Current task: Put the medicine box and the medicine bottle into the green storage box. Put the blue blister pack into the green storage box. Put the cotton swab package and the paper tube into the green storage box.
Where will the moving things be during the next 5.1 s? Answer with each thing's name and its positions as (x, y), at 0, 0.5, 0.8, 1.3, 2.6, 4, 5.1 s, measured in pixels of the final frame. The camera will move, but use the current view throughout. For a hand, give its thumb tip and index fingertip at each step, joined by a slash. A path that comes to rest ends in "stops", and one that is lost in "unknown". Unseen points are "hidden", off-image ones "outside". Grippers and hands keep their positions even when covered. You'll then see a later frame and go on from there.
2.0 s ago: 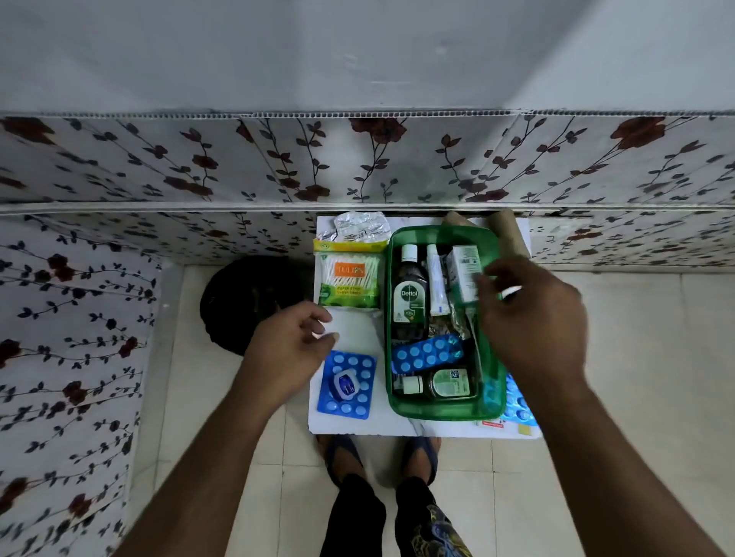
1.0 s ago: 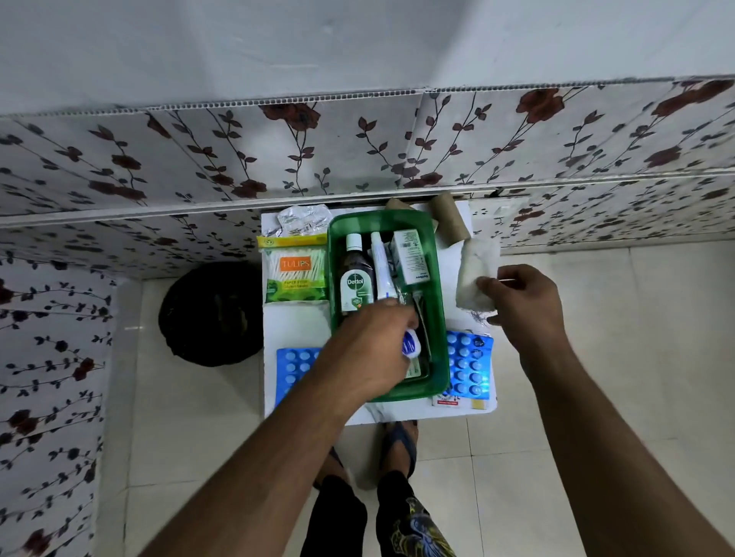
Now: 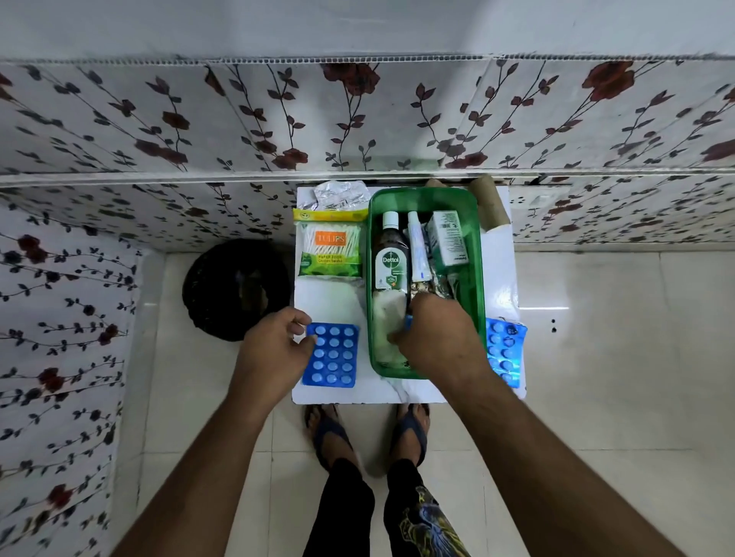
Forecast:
blue blister pack: (331, 355) (334, 356) (324, 350) (418, 233) (411, 226) (411, 226) hidden
blue blister pack: (503, 351) (503, 355) (500, 356) (565, 283) (429, 229) (404, 242) (404, 242)
cotton swab package: (331, 243) (331, 243) (331, 243) (331, 243) (331, 243) (376, 243) (432, 327)
brown paper tube: (488, 202) (488, 202) (488, 202) (488, 202) (488, 202) (517, 211) (428, 236)
left hand: (311, 339)/(310, 325) (340, 355)/(307, 338) (322, 350)/(298, 339) (396, 227)/(399, 191) (306, 226)/(312, 226) (374, 269)/(351, 209) (311, 271)/(315, 256)
right hand: (394, 331)/(409, 323) (511, 341)/(531, 325) (510, 343)/(525, 336) (589, 271)/(598, 261) (460, 215)/(450, 202) (524, 214)/(517, 213) (436, 225)/(444, 232)

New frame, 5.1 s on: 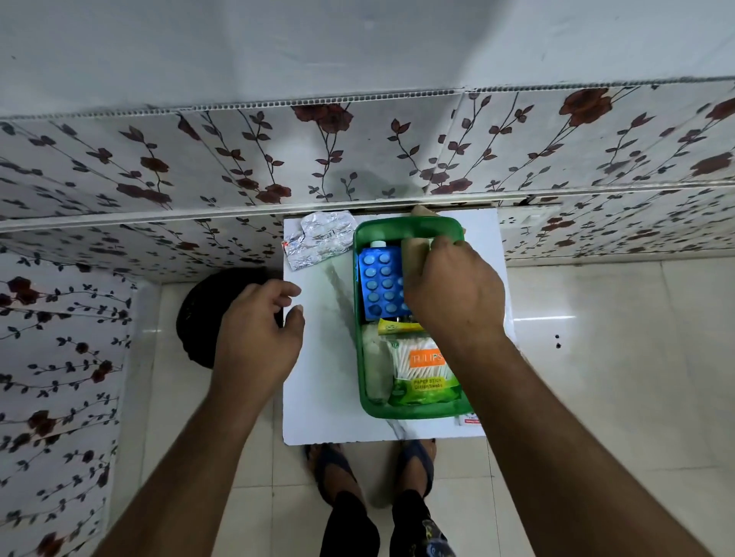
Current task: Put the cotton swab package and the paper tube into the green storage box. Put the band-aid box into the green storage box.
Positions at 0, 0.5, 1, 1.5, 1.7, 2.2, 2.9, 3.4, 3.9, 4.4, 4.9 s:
brown paper tube: (424, 211) (424, 211) (424, 211) (478, 228) (506, 242) (502, 265) (459, 257) (447, 263) stops
silver foil pill strip: (320, 239) (320, 239) (317, 238) (347, 256) (393, 285) (399, 277) (398, 279) (391, 284) (408, 275) stops
Hansaplast band-aid pack: (471, 418) (471, 418) (471, 418) (471, 418) (471, 418) (471, 418) (471, 418) (471, 418) (471, 418) (528, 392) (582, 370)
left hand: (296, 308)/(300, 291) (299, 282)/(295, 267) (307, 247)/(281, 242) (306, 225)/(308, 192) (387, 247)/(399, 227) (404, 307)/(385, 260) (411, 314)/(378, 259) (383, 287)/(371, 254) (397, 333)/(411, 323) (512, 316)/(533, 312) (550, 302)/(553, 272)
right hand: (422, 257)/(430, 263) (443, 229)/(451, 211) (460, 225)/(451, 221) (493, 233)/(487, 243) (520, 255)/(514, 253) (515, 272)/(509, 277) (454, 269)/(480, 268) (440, 271)/(470, 253) (503, 372)/(526, 360) (514, 367)/(529, 356) (560, 355)/(574, 353)

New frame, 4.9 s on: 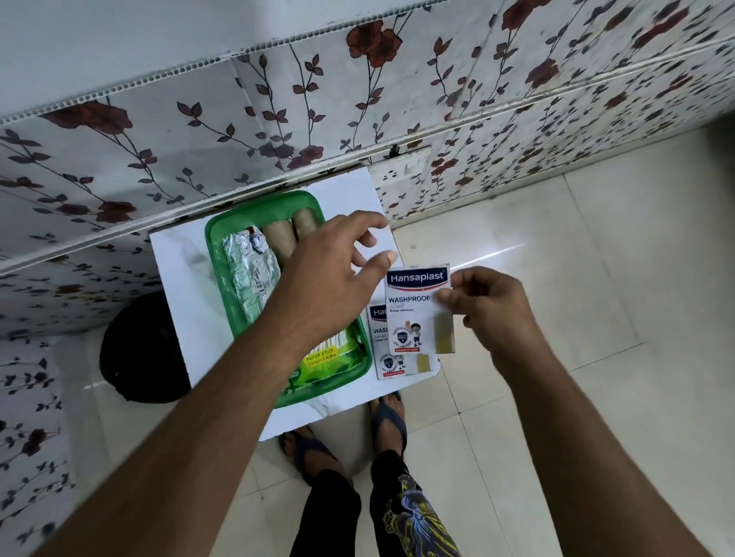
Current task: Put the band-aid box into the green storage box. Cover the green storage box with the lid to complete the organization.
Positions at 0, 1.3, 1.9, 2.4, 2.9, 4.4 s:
Hansaplast band-aid pack: (419, 310) (257, 280) (253, 271) (253, 271) (253, 271) hidden
Hansaplast band-aid pack: (396, 343) (386, 281) (297, 334) (283, 343) (283, 343) hidden
green storage box: (288, 299) (288, 299) (288, 299) (288, 299) (294, 297) (261, 315)
left hand: (393, 251)/(393, 220) (258, 272)/(225, 229) (196, 298)/(198, 263) (193, 326)/(198, 303) (241, 312)/(250, 315) (243, 276)/(212, 281)
right hand: (439, 295)/(449, 290) (407, 239)/(413, 237) (291, 293)/(302, 283) (290, 288)/(307, 257) (347, 281)/(353, 294) (336, 272)/(325, 272)

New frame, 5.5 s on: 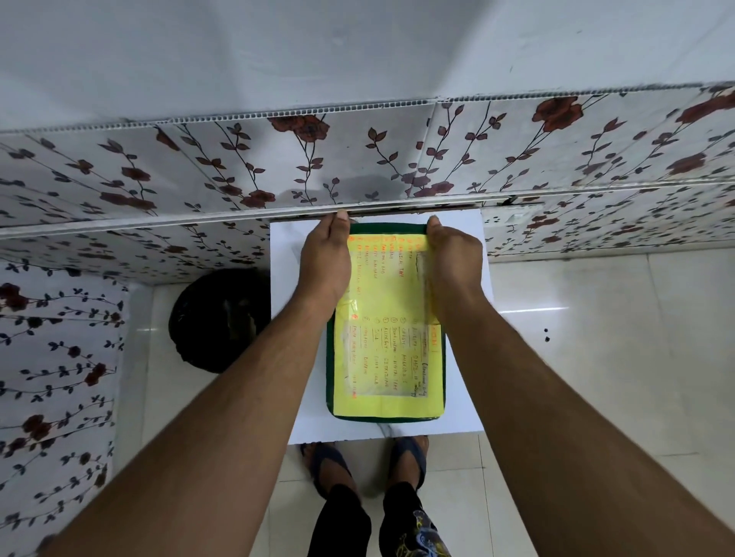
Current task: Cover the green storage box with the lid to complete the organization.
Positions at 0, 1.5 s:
left hand: (340, 210)/(359, 225) (362, 396)/(359, 372)
right hand: (431, 217)/(428, 247) (410, 396)/(423, 354)

